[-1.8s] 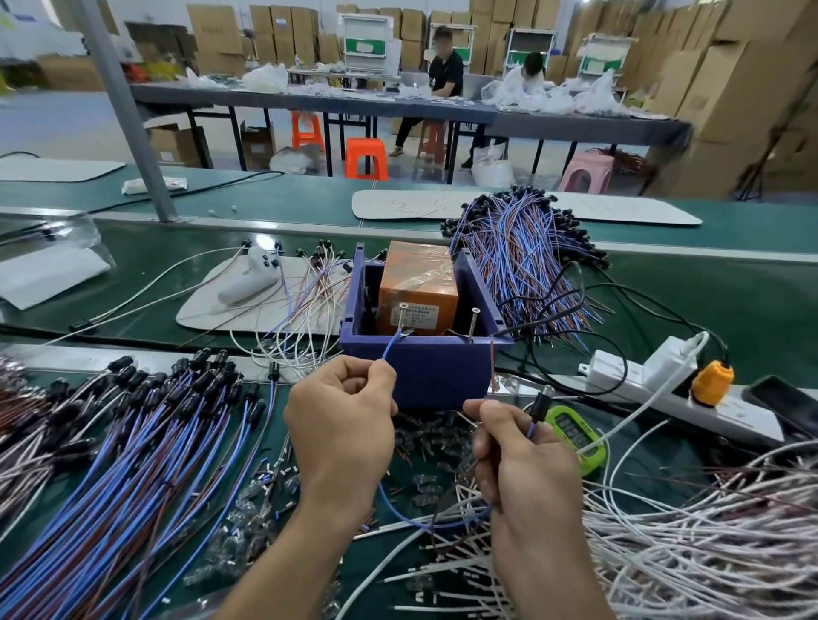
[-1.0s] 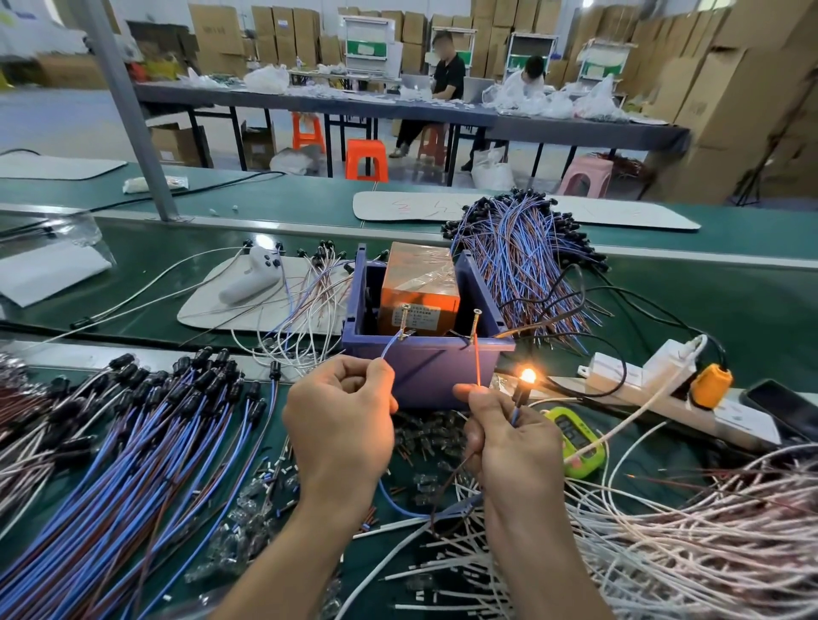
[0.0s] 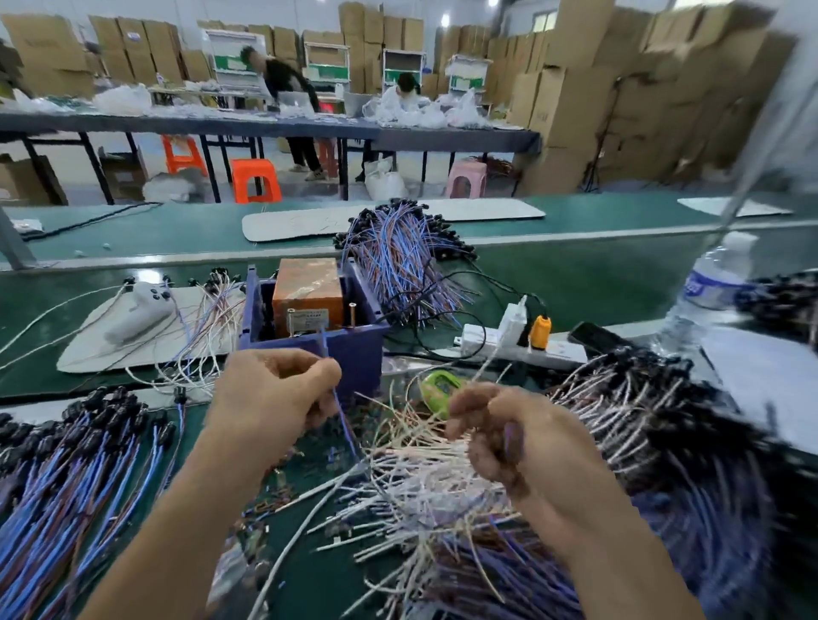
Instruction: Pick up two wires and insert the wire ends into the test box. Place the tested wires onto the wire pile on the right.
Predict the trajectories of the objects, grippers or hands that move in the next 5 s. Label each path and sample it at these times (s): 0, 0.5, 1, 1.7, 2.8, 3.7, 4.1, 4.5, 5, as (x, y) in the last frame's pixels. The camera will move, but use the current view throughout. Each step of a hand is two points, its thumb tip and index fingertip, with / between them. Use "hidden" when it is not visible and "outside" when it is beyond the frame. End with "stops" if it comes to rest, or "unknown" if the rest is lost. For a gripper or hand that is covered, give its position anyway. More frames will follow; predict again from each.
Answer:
blue and brown wires with bulb socket: (371, 479) outside outside hidden hidden hidden hidden hidden hidden
left hand: (334, 367)/(342, 381) (507, 568)/(510, 561) (588, 556)/(588, 531) outside/(636, 498) (614, 554)/(636, 499) (556, 486)/(556, 466) (563, 506)/(575, 488) (412, 423)/(434, 416) (124, 449)/(143, 431)
right hand: (482, 410)/(447, 417) (720, 467)/(701, 499) (738, 469)/(755, 482) (722, 616)/outside (643, 509)/(661, 530) (624, 512)/(610, 508) (615, 511)/(595, 493) (441, 423)/(417, 420) (210, 424)/(186, 438)

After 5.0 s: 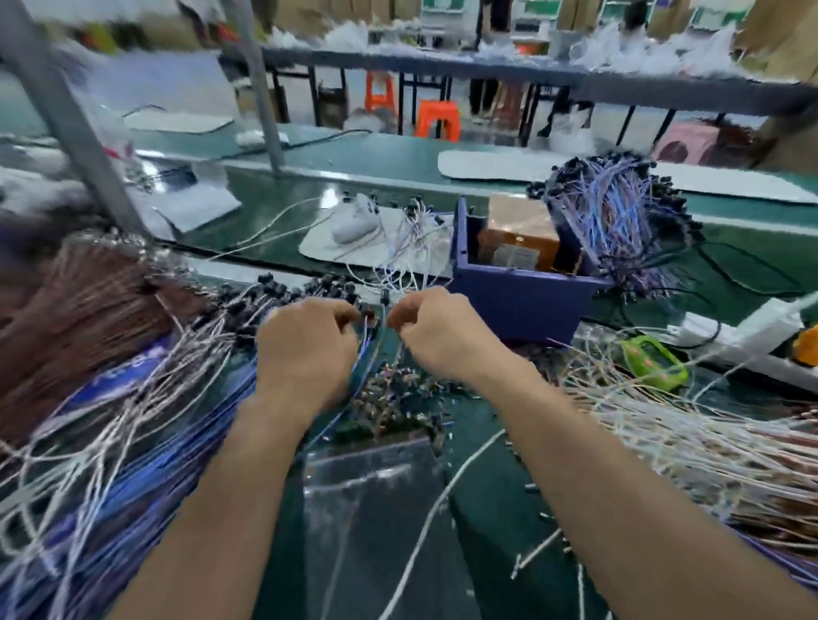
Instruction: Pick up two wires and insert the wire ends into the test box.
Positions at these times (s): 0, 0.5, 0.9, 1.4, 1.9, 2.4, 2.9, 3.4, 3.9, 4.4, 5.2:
blue and brown wires with bulb socket: hidden hidden (333, 352) (387, 309) (505, 380) (524, 548) (560, 546) (573, 538) (557, 527) (541, 539) (504, 437)
left hand: (348, 322)/(361, 313) (320, 337)/(324, 306) (313, 332)/(327, 306) (390, 314)/(406, 312) (414, 356)/(416, 347) (494, 429)/(488, 418) (440, 381)/(445, 386) (427, 354)/(440, 341) (505, 377)/(506, 363) (506, 393)/(494, 404) (447, 316)/(479, 294)
right hand: (411, 325)/(390, 330) (347, 305)/(365, 309) (343, 310)/(361, 303) (442, 244)/(443, 236) (639, 325)/(607, 326) (472, 433)/(472, 421) (492, 410)/(488, 408) (513, 376)/(508, 391) (496, 376)/(488, 390) (514, 382)/(524, 344) (575, 314)/(577, 326)

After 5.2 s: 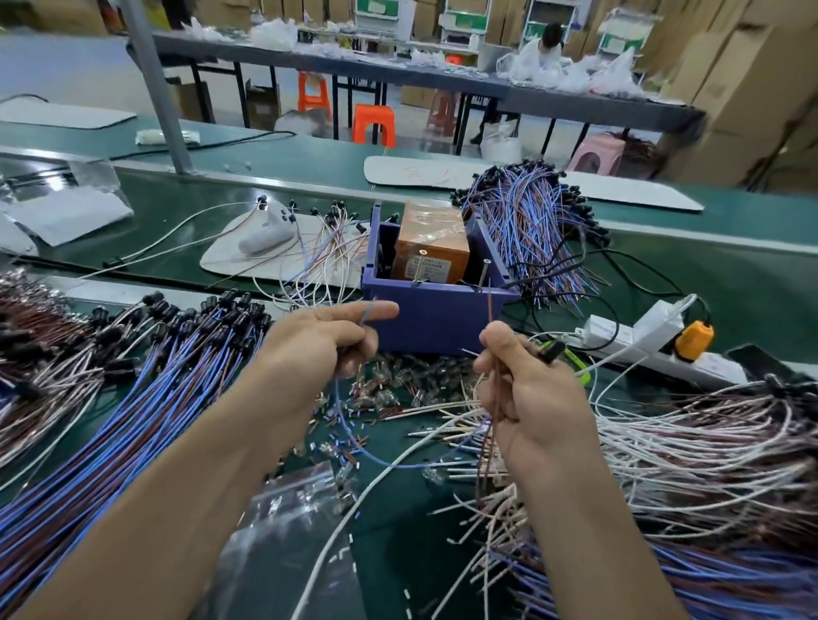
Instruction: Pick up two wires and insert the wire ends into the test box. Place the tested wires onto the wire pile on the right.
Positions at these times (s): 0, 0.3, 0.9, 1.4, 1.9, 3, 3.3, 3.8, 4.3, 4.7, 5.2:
blue and brown wires with bulb socket: (415, 465) (428, 431) (433, 425) (436, 427) (432, 424) (437, 430) (440, 441) (515, 493) outside outside hidden
left hand: (355, 337)/(388, 312) (375, 292)/(374, 307) (392, 285)/(403, 290) (395, 292)/(407, 313) (391, 287)/(403, 307) (399, 286)/(411, 306) (477, 330)/(482, 328) (478, 302)/(490, 318) (604, 533)/(599, 549) (662, 527)/(596, 499) (474, 389)/(455, 418)
right hand: (483, 330)/(485, 343) (493, 314)/(500, 336) (490, 320)/(498, 338) (490, 322)/(498, 340) (492, 319)/(498, 338) (492, 326)/(501, 341) (477, 329)/(484, 344) (626, 350)/(596, 363) outside outside (508, 394)/(502, 399)

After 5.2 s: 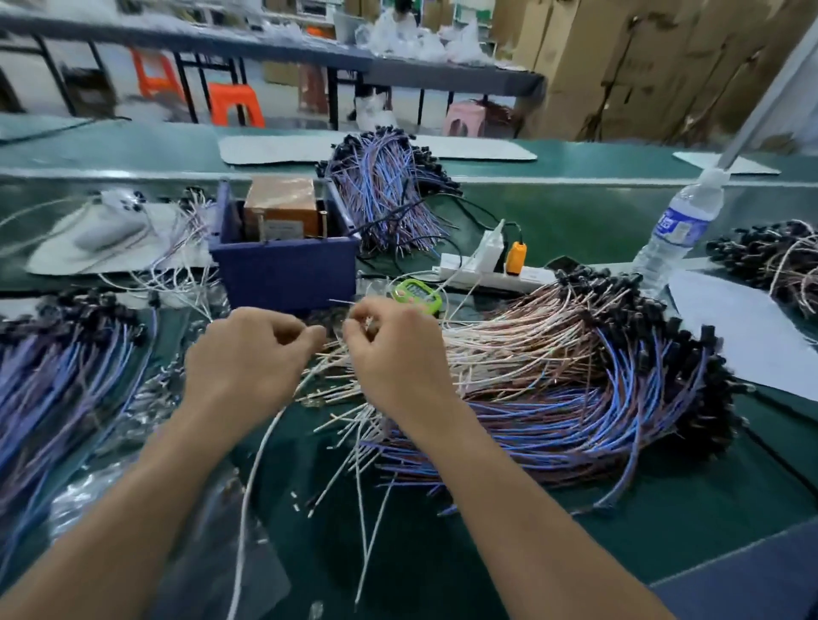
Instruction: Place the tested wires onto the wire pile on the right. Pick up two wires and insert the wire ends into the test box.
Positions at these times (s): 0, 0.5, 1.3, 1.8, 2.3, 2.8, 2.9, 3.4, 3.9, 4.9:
blue and brown wires with bulb socket: hidden hidden (17, 368) (177, 346) (211, 431) (260, 392) (249, 390) (254, 377) (272, 335) (285, 352)
left hand: (322, 321)/(312, 351) (89, 359)/(71, 341) (83, 328)/(69, 292) (192, 392)/(197, 382) (230, 373)/(227, 354) (129, 340)/(124, 331) (158, 347)/(151, 322) (263, 299)/(269, 307) (264, 266)/(275, 269) (275, 272)/(282, 278)
right hand: (348, 317)/(347, 324) (136, 344)/(122, 360) (77, 299)/(44, 322) (314, 267)/(287, 276) (197, 395)/(191, 391) (285, 323)/(271, 343) (281, 319)/(264, 338) (263, 317)/(259, 324) (310, 277)/(305, 274) (336, 287)/(333, 292)

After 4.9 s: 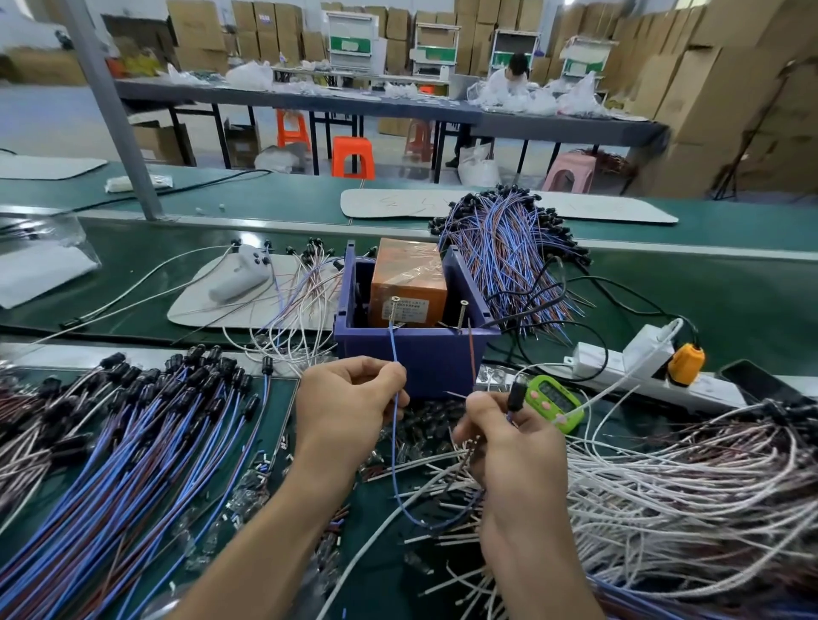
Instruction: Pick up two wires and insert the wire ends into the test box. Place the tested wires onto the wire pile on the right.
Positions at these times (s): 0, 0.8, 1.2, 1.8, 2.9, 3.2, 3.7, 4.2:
blue and brown wires with bulb socket: (432, 527) (430, 507) (430, 507) (425, 515) outside outside outside hidden
left hand: (404, 366)/(411, 375) (401, 366)/(409, 375) (399, 369)/(410, 377) (447, 369)/(461, 373) outside (646, 612)/(653, 601) (475, 459)/(445, 487) (157, 448)/(143, 410)
right hand: (472, 394)/(471, 403) (463, 380)/(468, 382) (459, 384)/(465, 380) (437, 388)/(449, 406) outside outside (454, 454)/(454, 463) (255, 422)/(248, 421)

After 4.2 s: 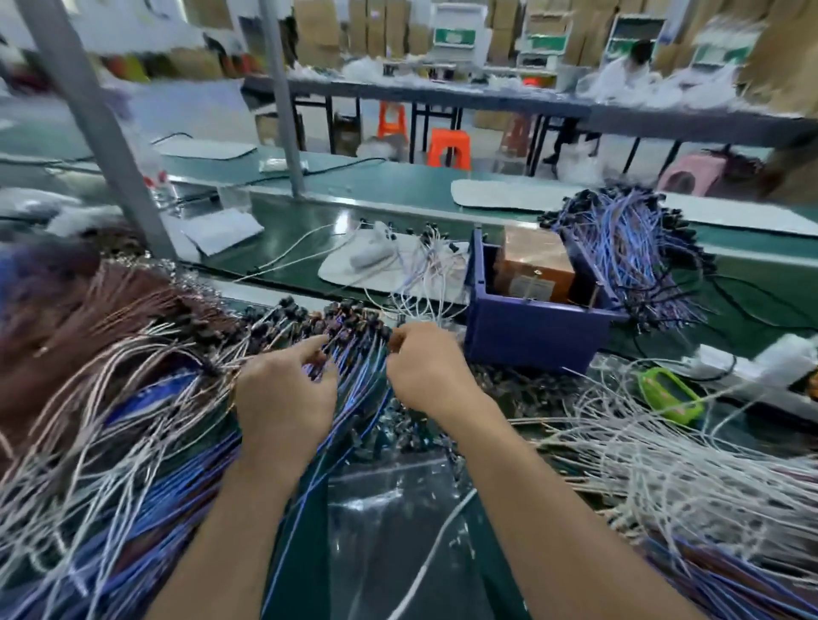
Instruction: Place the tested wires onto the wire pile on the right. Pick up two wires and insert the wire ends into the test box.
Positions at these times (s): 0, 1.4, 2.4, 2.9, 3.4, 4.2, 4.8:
blue and brown wires with bulb socket: hidden (435, 386) (519, 570) (543, 571) (520, 524) (548, 452) (548, 448)
left hand: (332, 366)/(323, 335) (432, 390)/(440, 398) (474, 419)/(475, 419) (450, 398)/(456, 373) (509, 398)/(527, 384) (521, 319)/(538, 317) (525, 330)/(540, 333)
right hand: (401, 360)/(392, 360) (491, 335)/(469, 337) (471, 432)/(471, 441) (487, 436)/(491, 436) (507, 395)/(510, 394) (582, 363)/(591, 373) (598, 359)/(610, 376)

